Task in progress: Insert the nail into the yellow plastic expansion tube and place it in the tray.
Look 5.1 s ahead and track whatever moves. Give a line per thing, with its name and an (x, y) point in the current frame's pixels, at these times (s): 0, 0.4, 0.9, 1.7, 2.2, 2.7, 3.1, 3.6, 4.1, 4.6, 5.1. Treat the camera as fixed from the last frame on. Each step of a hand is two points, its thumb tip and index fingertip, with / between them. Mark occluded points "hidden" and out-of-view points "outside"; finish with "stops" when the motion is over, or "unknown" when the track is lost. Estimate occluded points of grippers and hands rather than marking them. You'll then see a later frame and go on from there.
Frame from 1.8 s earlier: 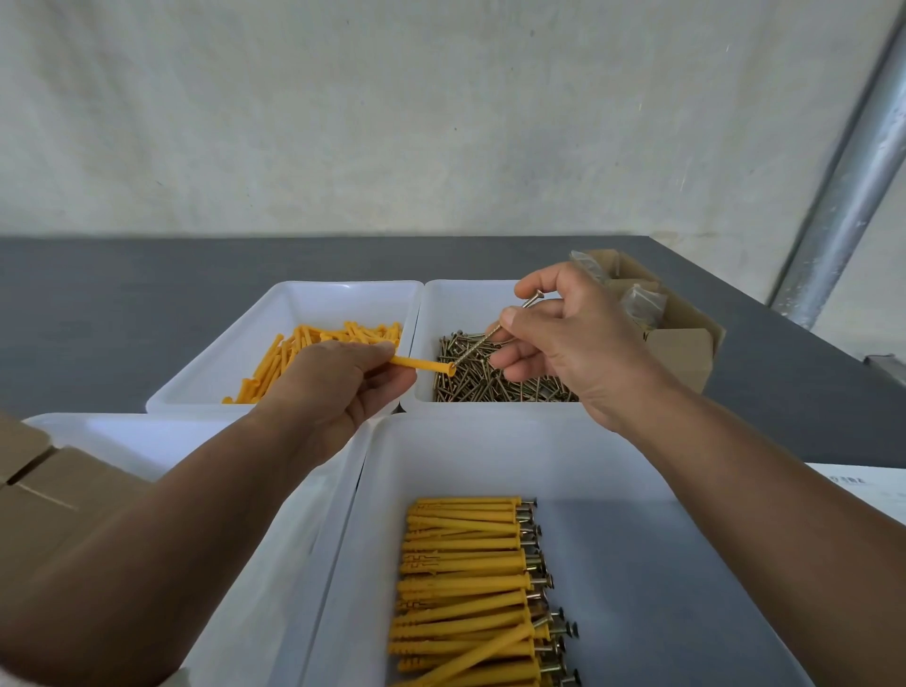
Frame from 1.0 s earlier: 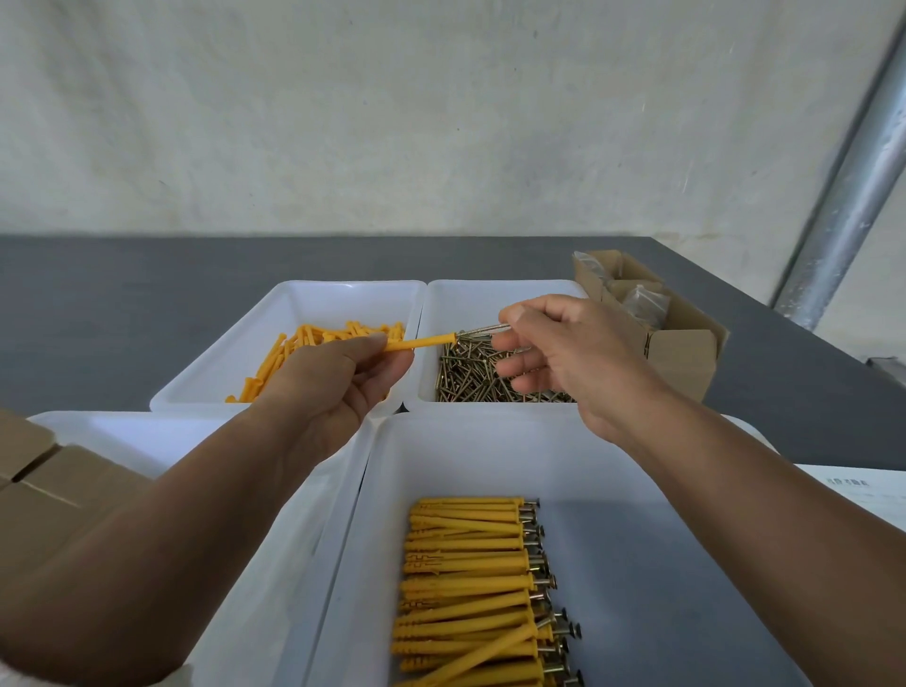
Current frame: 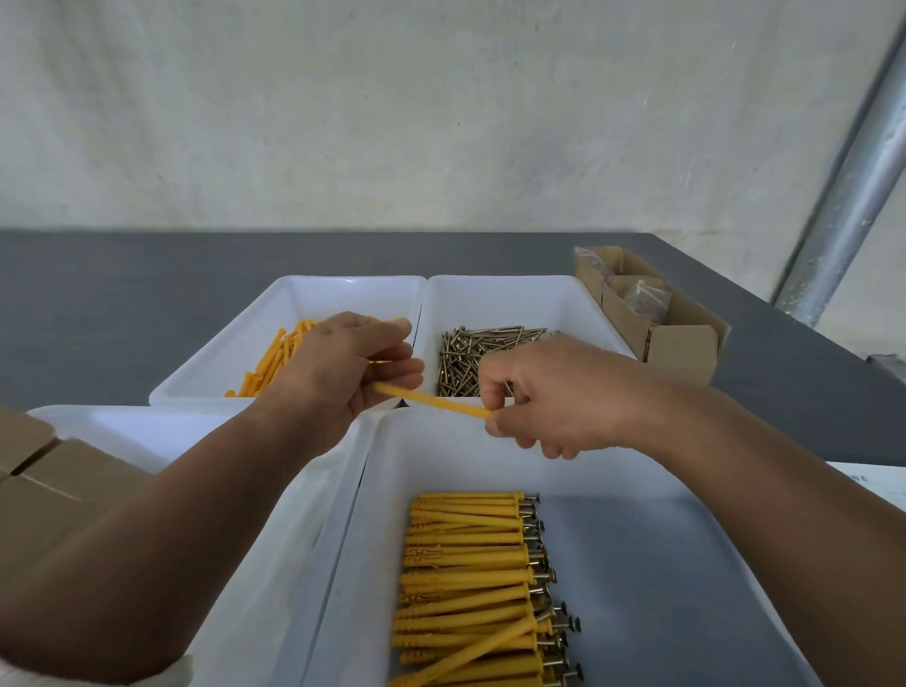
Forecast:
yellow plastic expansion tube: (432, 401) (460, 477) (465, 497) stops
metal nail: (499, 402) (512, 446) (528, 499) stops
yellow plastic expansion tube: hidden hidden hidden hidden hidden hidden hidden hidden (376, 334) (381, 344) (394, 345)
metal nail: hidden hidden hidden hidden hidden hidden (545, 352) (556, 360) (551, 309) (456, 398) (465, 400)
left hand: (404, 325)/(400, 337) (373, 343)/(368, 353) (405, 366)/(377, 410) (415, 371)/(395, 397) (411, 374)/(355, 424) (348, 369)/(369, 353) (370, 365)/(368, 367) (377, 372)/(366, 406) (366, 324)/(379, 306) (377, 333)/(354, 313) (391, 332)/(365, 306)
right hand: (484, 418)/(492, 418) (516, 477)/(526, 482) (510, 475)/(506, 475) (512, 379)/(521, 388) (516, 386)/(526, 415) (548, 375)/(529, 379) (536, 349)/(528, 359) (550, 316)/(537, 333) (539, 311)/(521, 288) (457, 408)/(437, 407) (460, 406)/(448, 405)

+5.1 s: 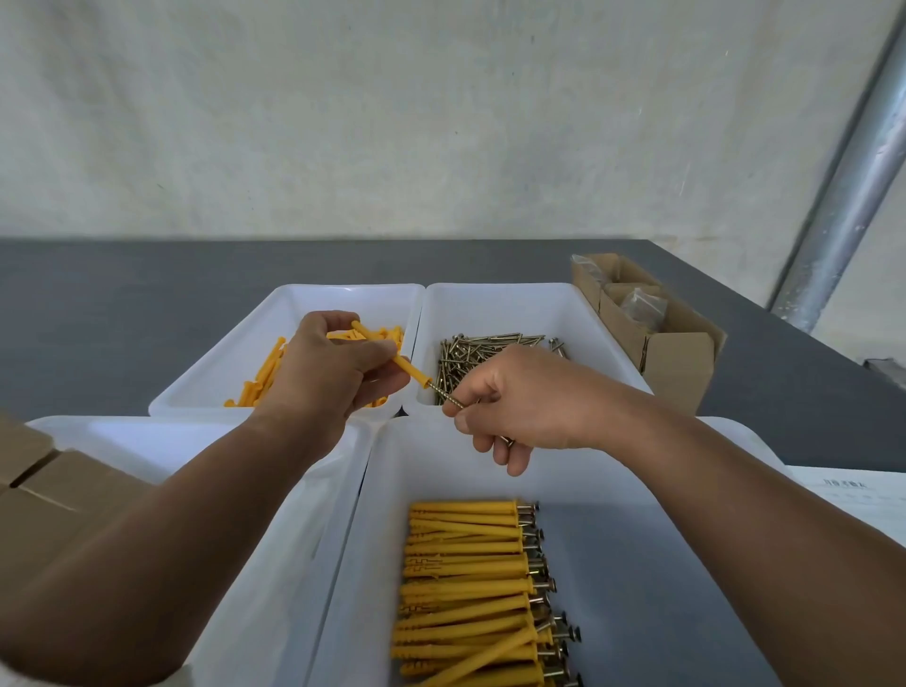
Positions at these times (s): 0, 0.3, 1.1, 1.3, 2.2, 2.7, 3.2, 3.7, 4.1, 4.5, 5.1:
yellow plastic expansion tube: (392, 354) (410, 359) (459, 515) (460, 531) hidden hidden hidden hidden hidden hidden hidden
metal nail: (463, 408) (482, 420) (530, 517) (530, 529) hidden hidden hidden hidden hidden hidden hidden
metal nail: hidden hidden hidden hidden hidden hidden hidden hidden (544, 360) (543, 350) (485, 402)
left hand: (390, 341)/(364, 315) (403, 345)/(379, 321) (368, 357)/(360, 349) (360, 370)/(355, 366) (386, 375)/(360, 414) (380, 376)/(376, 407) (374, 385)/(366, 417) (376, 382)/(359, 412) (372, 387)/(351, 420) (339, 408)/(363, 414) (372, 332)/(379, 332)
right hand: (458, 414)/(446, 413) (437, 394)/(440, 399) (485, 514)/(490, 509) (490, 522)/(494, 515) (501, 383)/(515, 388) (504, 388)/(477, 372) (500, 402)/(459, 397) (535, 412)/(517, 413) (547, 324)/(530, 330) (545, 326)/(533, 294) (472, 397)/(448, 387)

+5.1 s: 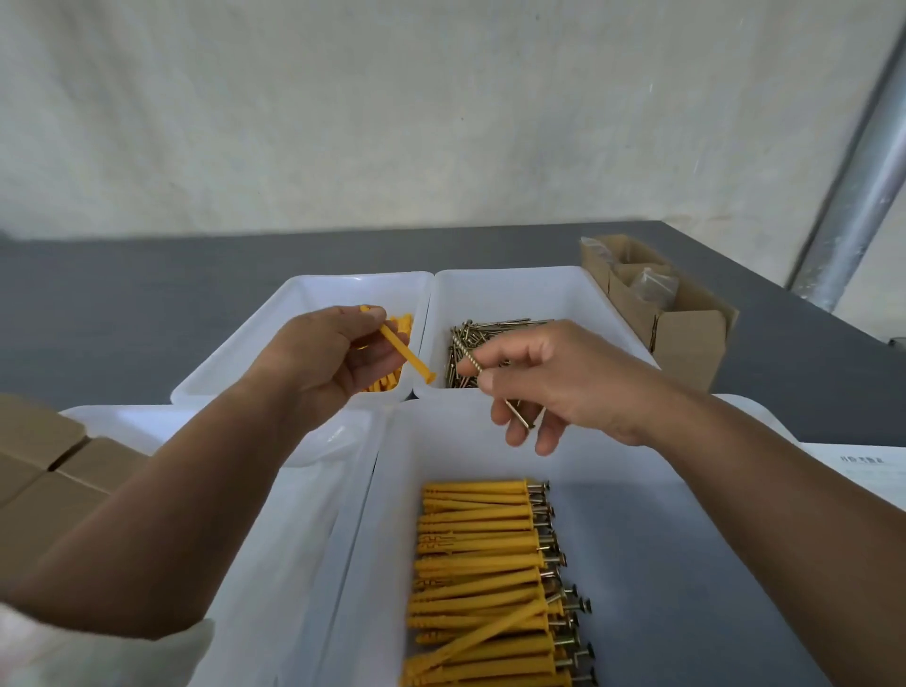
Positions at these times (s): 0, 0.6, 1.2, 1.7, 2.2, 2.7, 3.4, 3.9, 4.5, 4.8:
yellow plastic expansion tube: (399, 346) (411, 356) (437, 369) (444, 439) (473, 520) (474, 514) hidden hidden hidden hidden
metal nail: (493, 382) (490, 423) (501, 427) (526, 466) (542, 523) (540, 510) hidden hidden hidden hidden
yellow plastic expansion tube: hidden hidden hidden hidden hidden hidden hidden hidden (323, 341) (331, 297)
metal nail: hidden hidden hidden hidden hidden hidden hidden hidden (541, 354) (558, 328)
left hand: (382, 318)/(388, 318) (395, 331)/(403, 333) (424, 343)/(426, 348) (413, 335)/(417, 340) (341, 351)/(341, 359) (363, 360)/(337, 395) (366, 365)/(318, 380) (350, 368)/(313, 400) (310, 350)/(328, 335) (333, 296)/(344, 285)
right hand: (481, 378)/(457, 369) (477, 418)/(454, 414) (464, 395)/(457, 406) (478, 454)/(478, 457) (505, 521)/(512, 515) (480, 459)/(490, 468) (510, 354)/(531, 361) (514, 362)/(545, 380) (529, 356)/(526, 337) (541, 330)/(534, 305)

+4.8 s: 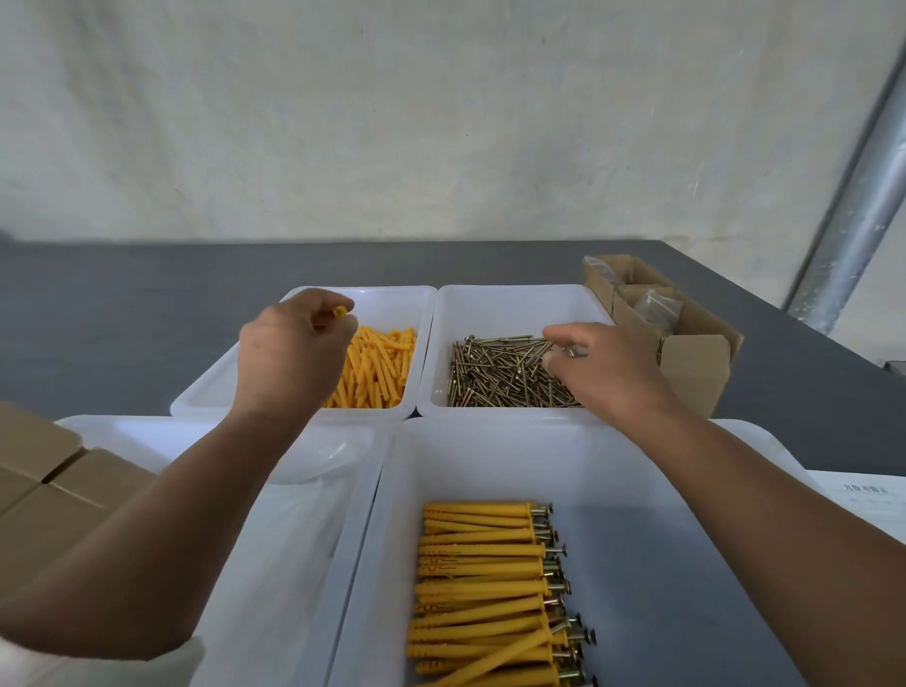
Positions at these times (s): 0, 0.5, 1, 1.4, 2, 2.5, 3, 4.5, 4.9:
yellow plastic expansion tube: (338, 312) (443, 386) (475, 437) (456, 427) (447, 444) (449, 446) (445, 442) hidden hidden
metal nail: (563, 348) (528, 344) (508, 348) (477, 363) (508, 331) (496, 344) (486, 374) hidden hidden
left hand: (340, 311)/(351, 300) (422, 338)/(432, 344) (476, 379)/(486, 383) (461, 371)/(474, 380) (471, 394)/(484, 386) (476, 401)/(490, 389) (480, 398)/(474, 371) (348, 379)/(337, 397) (362, 376)/(341, 403)
right hand: (547, 350)/(540, 325) (565, 321)/(555, 304) (529, 328)/(530, 299) (473, 356)/(448, 353) (517, 309)/(515, 272) (505, 319)/(504, 297) (488, 350)/(481, 359) (526, 463)/(527, 461) (528, 355)/(559, 397)

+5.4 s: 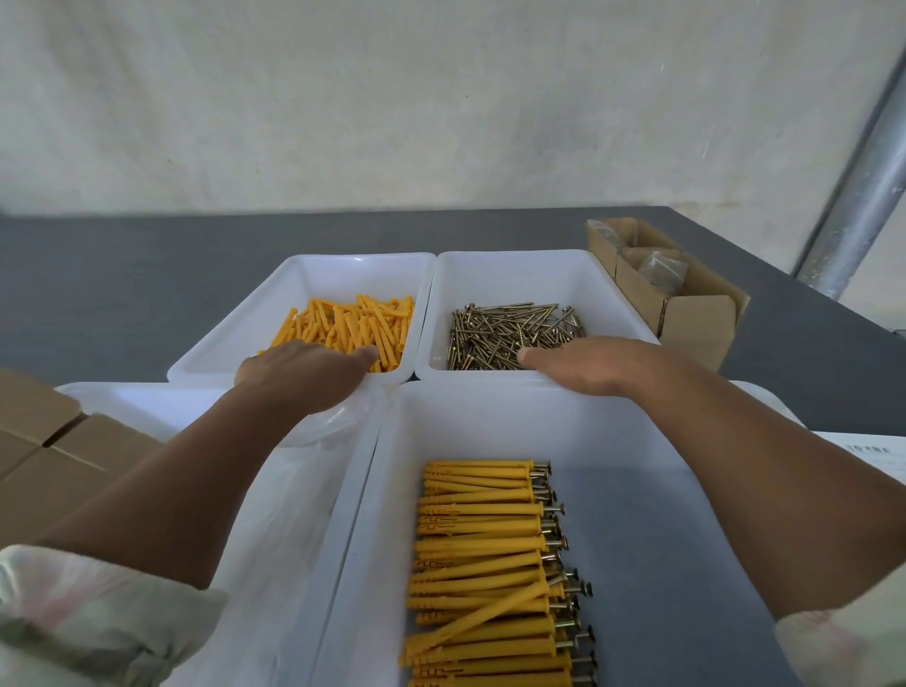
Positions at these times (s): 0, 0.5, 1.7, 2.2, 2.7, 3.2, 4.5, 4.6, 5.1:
yellow plastic expansion tube: hidden hidden (384, 299) (391, 308) (414, 318) (444, 356) hidden hidden hidden
metal nail: hidden hidden (526, 293) (491, 361) (503, 376) (513, 392) hidden hidden hidden
left hand: (372, 343)/(324, 356) (365, 346)/(329, 388) (368, 280)/(376, 277) (373, 294)/(377, 291) (399, 302)/(399, 297) (429, 319)/(426, 322) (377, 339)/(383, 341) (373, 343)/(378, 347) (378, 342)/(374, 373)
right hand: (516, 347)/(542, 356) (522, 353)/(559, 379) (512, 261)/(489, 231) (465, 342)/(450, 349) (459, 341)/(452, 352) (460, 364)/(463, 377) (484, 377)/(503, 392) (513, 315)/(523, 333) (506, 342)/(513, 339)

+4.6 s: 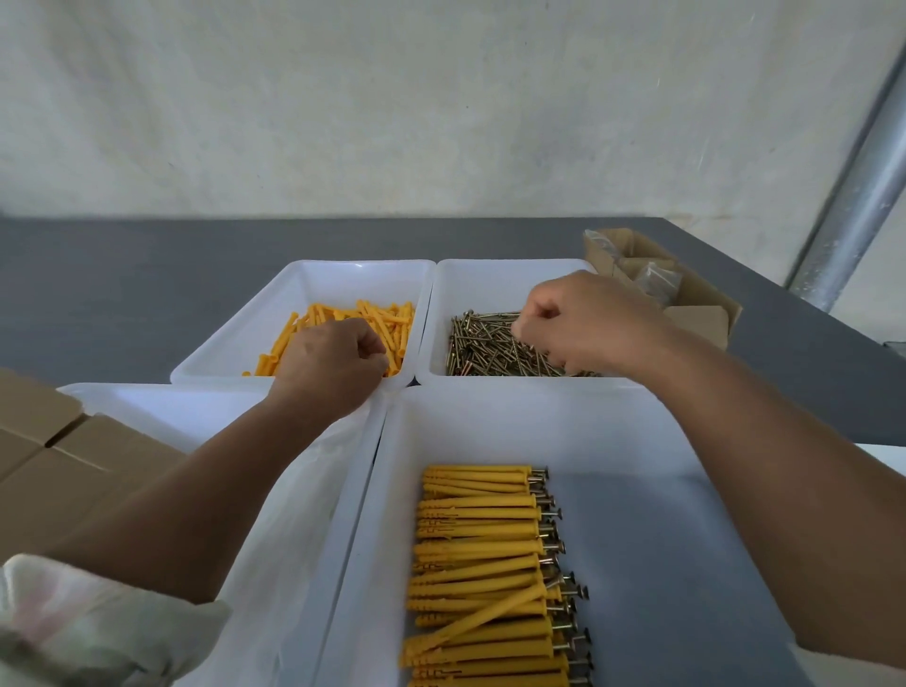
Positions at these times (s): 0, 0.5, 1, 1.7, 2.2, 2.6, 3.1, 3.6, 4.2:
yellow plastic expansion tube: hidden hidden hidden hidden hidden (351, 342) (356, 304) (418, 316) (431, 327)
metal nail: hidden hidden hidden (539, 323) (537, 322) (532, 329) (520, 307) (506, 340) (511, 346)
left hand: (374, 348)/(379, 352) (379, 347)/(375, 377) (372, 353)/(381, 368) (415, 328)/(410, 320) (366, 345)/(364, 345) (341, 332)/(357, 341) (330, 285)/(342, 306) (378, 291)/(392, 319) (391, 298)/(403, 325)
right hand: (513, 322)/(523, 340) (505, 348)/(511, 346) (513, 349)/(524, 364) (531, 338)/(523, 344) (529, 335)/(513, 333) (531, 333)/(523, 315) (528, 313)/(507, 300) (520, 336)/(497, 332) (515, 339)/(493, 340)

